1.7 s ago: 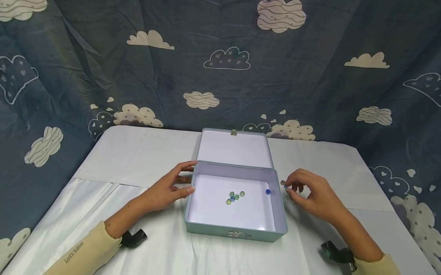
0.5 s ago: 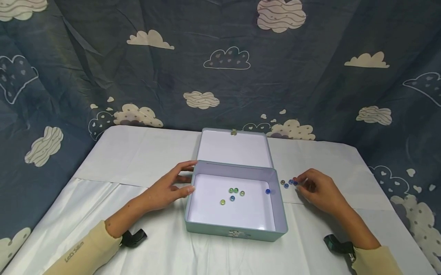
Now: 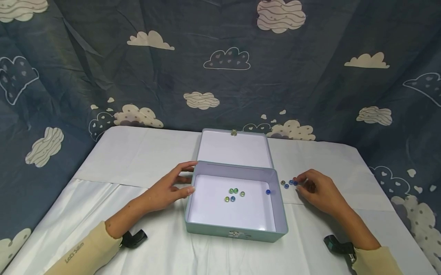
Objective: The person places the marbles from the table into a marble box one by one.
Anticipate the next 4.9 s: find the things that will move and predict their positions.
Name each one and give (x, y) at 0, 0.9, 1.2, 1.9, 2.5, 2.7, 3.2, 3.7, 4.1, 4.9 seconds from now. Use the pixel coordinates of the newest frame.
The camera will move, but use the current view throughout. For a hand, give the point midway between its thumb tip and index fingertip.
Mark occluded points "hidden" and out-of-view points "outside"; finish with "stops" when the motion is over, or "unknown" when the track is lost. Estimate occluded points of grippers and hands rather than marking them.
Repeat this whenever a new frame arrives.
dark blue marble: (295, 183) (296, 187) (296, 187) (290, 186) (283, 191) (283, 191) (235, 197) stops
right hand: (303, 184) (302, 187) (302, 186) (297, 186) (289, 190) (289, 191) (287, 190) (290, 187) (293, 186) (291, 192)

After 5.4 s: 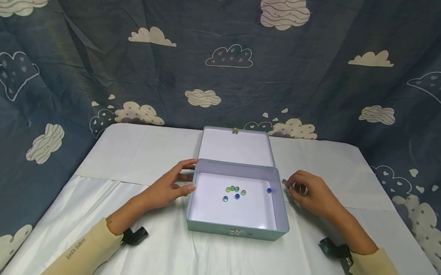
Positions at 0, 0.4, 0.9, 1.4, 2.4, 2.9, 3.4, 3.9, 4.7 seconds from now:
light blue marble: (289, 188) (288, 187) (286, 188) (283, 190) (240, 197) stops
right hand: (293, 189) (293, 189) (292, 189) (288, 190) (295, 184) (301, 181) (303, 183) (304, 183) (295, 182)

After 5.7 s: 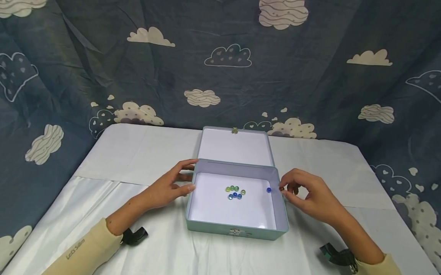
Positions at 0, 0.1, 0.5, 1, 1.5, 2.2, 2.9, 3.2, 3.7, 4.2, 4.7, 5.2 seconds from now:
red marble: (281, 189) (281, 189) (240, 200) stops
light blue marble: (292, 180) (292, 180) (292, 180) (292, 180) (292, 180) (292, 182) (293, 186) (292, 183) (288, 181) (283, 187) (280, 188) (239, 204)
right hand: (287, 189) (286, 189) (287, 189) (290, 186) (296, 180) (298, 183) (298, 185) (297, 183) (293, 183) (287, 188) stops

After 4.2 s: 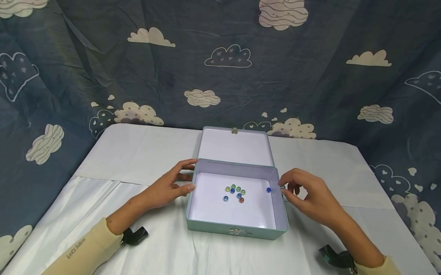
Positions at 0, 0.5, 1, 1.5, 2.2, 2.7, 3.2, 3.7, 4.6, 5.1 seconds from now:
light blue marble: (283, 187) (280, 188) (239, 204) stops
brownish green marble: (284, 181) (284, 181) (284, 181) (284, 181) (284, 181) (285, 185) (285, 186) (287, 183) (281, 187) (248, 199)

